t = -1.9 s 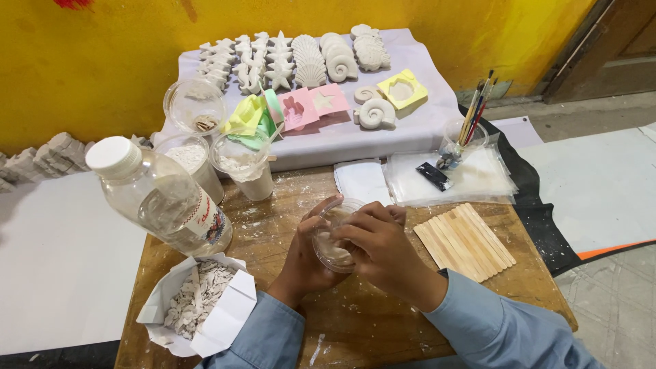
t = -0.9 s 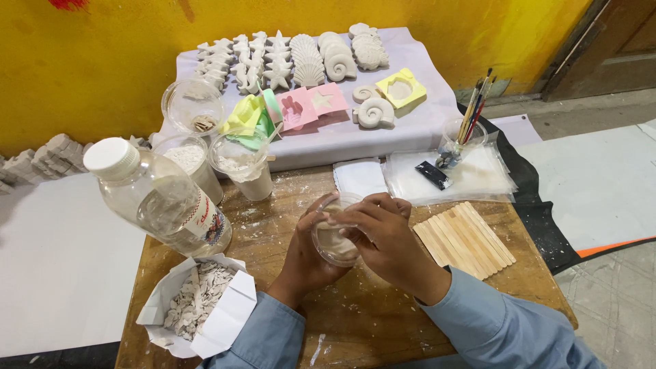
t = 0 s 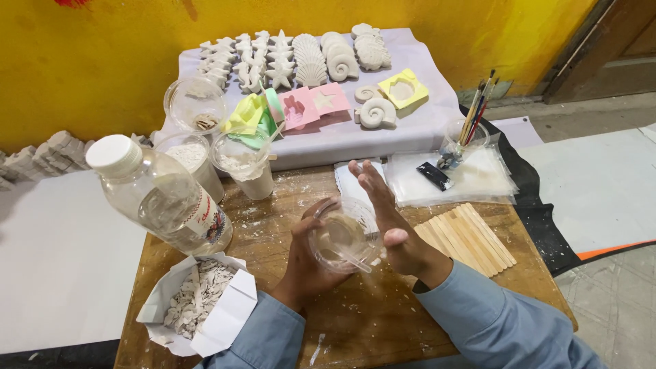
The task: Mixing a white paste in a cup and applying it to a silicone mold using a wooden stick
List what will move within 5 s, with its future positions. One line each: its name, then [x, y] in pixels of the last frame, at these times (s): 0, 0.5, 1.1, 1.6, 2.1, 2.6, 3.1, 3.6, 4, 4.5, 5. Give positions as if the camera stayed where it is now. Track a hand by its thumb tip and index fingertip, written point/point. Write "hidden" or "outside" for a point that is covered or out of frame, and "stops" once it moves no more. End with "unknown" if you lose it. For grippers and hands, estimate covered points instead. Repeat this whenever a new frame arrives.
clear plastic cup of paste: [344, 236] [306, 212] [306, 214] [306, 214] [306, 212] [293, 206] [287, 201] [293, 199] stops
clear plastic spoon: [351, 258] [316, 233] [319, 235] [318, 234] [319, 234] [305, 224] [301, 216] stops
green silicone dolphin mold with pink edge: [260, 132] [260, 132] [251, 134] [253, 106] [251, 108] [290, 94] [393, 185] [381, 279] [377, 256] [364, 239] [365, 238]
round green silicone mold: [275, 105] [275, 105] [275, 105] [266, 88] [267, 82] [271, 93] [275, 103] stops
left hand: [368, 266]/[325, 220] [335, 228]/[281, 219] [337, 232]/[285, 218] [336, 232]/[287, 214] [335, 229]/[288, 214] [326, 220]/[273, 212] [322, 212]/[267, 209] [308, 226]/[256, 211] [350, 272]/[349, 227] [343, 237]/[349, 244] [339, 238]/[342, 242]
right hand: [411, 242]/[358, 175] [355, 181]/[352, 161] [266, 148]/[268, 145] [264, 114]/[265, 114] [283, 85]/[282, 95] [339, 76]/[333, 83] [453, 179]/[442, 176] [427, 276]/[418, 260] [423, 228]/[422, 227] [378, 244]/[374, 240] [421, 225]/[403, 235]

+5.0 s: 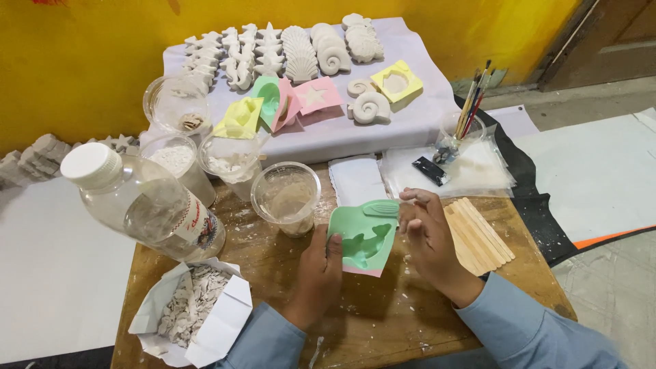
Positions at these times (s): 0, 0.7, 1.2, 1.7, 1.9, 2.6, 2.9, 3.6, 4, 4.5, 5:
green silicone dolphin mold with pink edge: [362, 238] [377, 243] [372, 214] [394, 188] [386, 200] [368, 222] [366, 221] [368, 222] [395, 196] [375, 201] [361, 263]
left hand: [336, 236]/[339, 240] [346, 252]/[361, 235] [356, 247]/[359, 236] [354, 244]/[354, 232] [359, 242]/[359, 232] [347, 241]/[349, 239] [342, 237]/[346, 227] [352, 249]/[346, 246] [361, 255]/[350, 226] [341, 255]/[341, 249] [326, 218]/[239, 196]
right hand: [419, 223]/[400, 233] [393, 238]/[375, 209] [402, 230]/[384, 221] [415, 195]/[416, 191] [412, 205]/[407, 190] [385, 245]/[391, 204] [399, 241]/[406, 199] [394, 234]/[388, 204] [417, 205]/[417, 199] [402, 219]/[400, 208] [384, 250]/[380, 243]

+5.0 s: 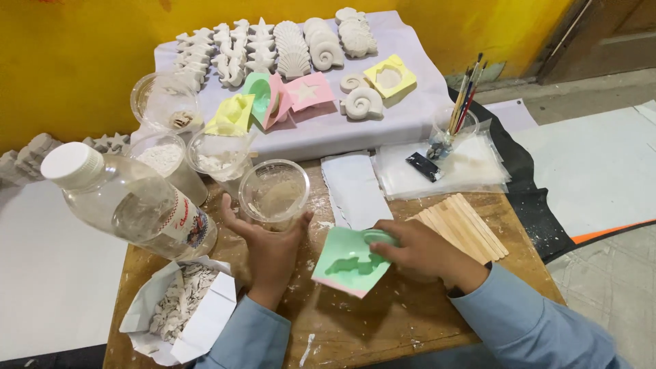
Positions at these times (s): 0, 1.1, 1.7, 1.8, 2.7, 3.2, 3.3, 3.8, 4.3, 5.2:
clear plastic cup of paste: [275, 195] [329, 236] [324, 226] [321, 223] [326, 224] [329, 232] [335, 235] [337, 233] [325, 223] [315, 218]
clear plastic spoon: [288, 211] [352, 237] [348, 220] [349, 220] [361, 214] [347, 245] [346, 253] [346, 247] [357, 218] [377, 236]
green silicone dolphin mold with pink edge: [352, 261] [342, 289] stops
left hand: [315, 216]/[227, 196] [350, 243]/[307, 218] [343, 233]/[320, 211] [343, 233]/[316, 209] [346, 242]/[301, 206] [348, 243]/[310, 215] [352, 249]/[318, 220] [351, 246]/[327, 216] [345, 236]/[308, 212] [348, 241]/[288, 199]
right hand: [375, 247]/[372, 241] [375, 246]/[370, 240] [375, 215]/[357, 217] [381, 208]/[362, 212] [418, 189]/[404, 196] [382, 263]/[367, 254] [361, 260]/[355, 254] [358, 244]/[354, 244] [397, 201]/[383, 207] [428, 194]/[415, 205]

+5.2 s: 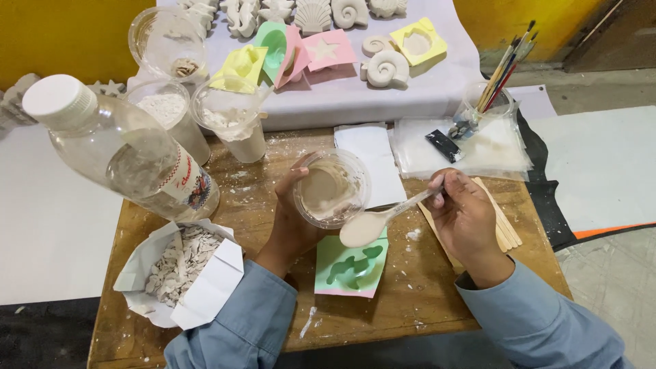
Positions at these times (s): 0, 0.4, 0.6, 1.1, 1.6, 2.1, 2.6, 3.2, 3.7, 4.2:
clear plastic spoon: [392, 213] [391, 230] [390, 236] [378, 257] [379, 264] [373, 207] [367, 196] [375, 197] [391, 222] [392, 234]
left hand: [365, 216]/[307, 164] [351, 213]/[291, 164] [354, 207]/[292, 162] [355, 209]/[298, 169] [352, 208]/[303, 196] [363, 215]/[341, 200] [361, 209]/[338, 194] [365, 217]/[327, 191] [358, 216]/[310, 183] [338, 208]/[308, 165]
right hand: [455, 174]/[438, 185] [454, 188]/[433, 205] [458, 195]/[434, 213] [428, 250]/[405, 259] [436, 271]/[419, 274] [404, 206]/[391, 198] [411, 188]/[395, 186] [439, 179]/[427, 184] [455, 180]/[439, 193] [457, 187]/[437, 208]

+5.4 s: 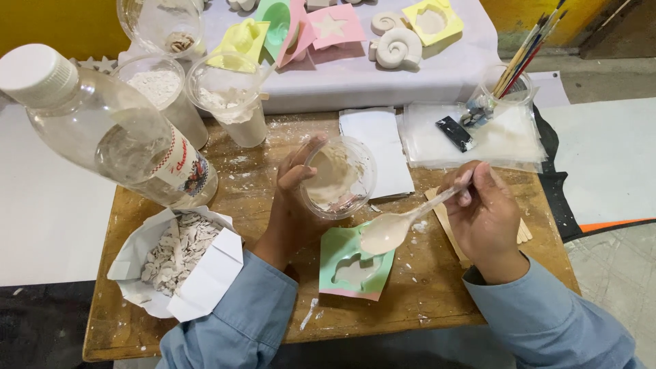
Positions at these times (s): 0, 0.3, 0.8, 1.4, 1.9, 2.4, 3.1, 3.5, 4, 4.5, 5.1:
clear plastic cup of paste: [335, 177] [342, 182] [339, 179] [345, 180] [347, 183] [338, 175] [331, 172] [332, 173] [340, 181] [348, 187] [334, 174]
clear plastic spoon: [412, 215] [385, 177] [366, 185] [382, 185] [388, 187] [400, 213] [406, 239] [391, 256] [416, 188] [365, 202] [383, 188]
left hand: [363, 206]/[316, 171] [367, 207]/[342, 190] [368, 199]/[349, 186] [368, 209]/[329, 178] [374, 206]/[332, 179] [358, 197]/[314, 162] [368, 221]/[311, 153] [354, 218]/[322, 159] [365, 210]/[325, 176] [372, 206]/[355, 190] [361, 204]/[318, 166]
right hand: [484, 165]/[468, 186] [454, 182]/[427, 181] [406, 188]/[385, 184] [452, 165]/[433, 170] [463, 165]/[443, 174] [476, 166]/[450, 183] [508, 212]/[466, 231] [467, 259]/[431, 263] [503, 168]/[479, 179] [391, 201]/[372, 199] [450, 167]/[436, 171]

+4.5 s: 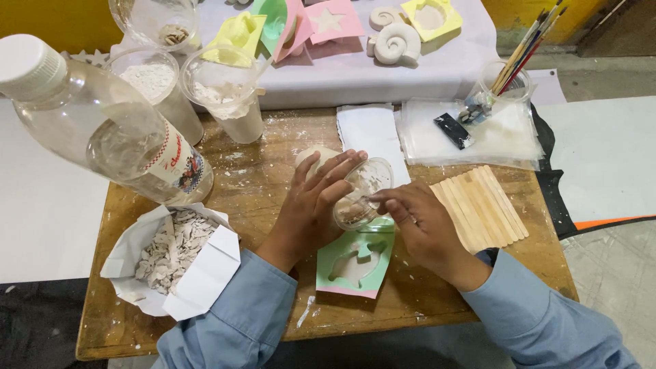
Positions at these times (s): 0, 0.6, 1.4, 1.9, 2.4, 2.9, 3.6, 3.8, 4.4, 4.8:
clear plastic cup of paste: [346, 186] [332, 172] [319, 164] [320, 166] [338, 179] [345, 183] [336, 174] [328, 171] stops
clear plastic spoon: [363, 201] [381, 186] [396, 235] [397, 251] [388, 177] [368, 199] [383, 192] [392, 207] [391, 241] [385, 248]
left hand: [370, 205]/[353, 189] [359, 203]/[316, 164] [335, 196]/[309, 158] [344, 207]/[311, 160] [362, 207]/[325, 179] [368, 201]/[353, 188] [357, 203]/[323, 173] [358, 202]/[312, 169] [356, 204]/[310, 165] [358, 207]/[311, 167]
right hand: [389, 200]/[370, 198] [449, 166]/[435, 169] [470, 201]/[442, 221] [476, 248]/[438, 255] [479, 175]/[450, 178] [395, 190]/[376, 186] [448, 160]/[429, 170] [459, 161]/[438, 177] [479, 199]/[445, 220] [453, 234]/[417, 245]

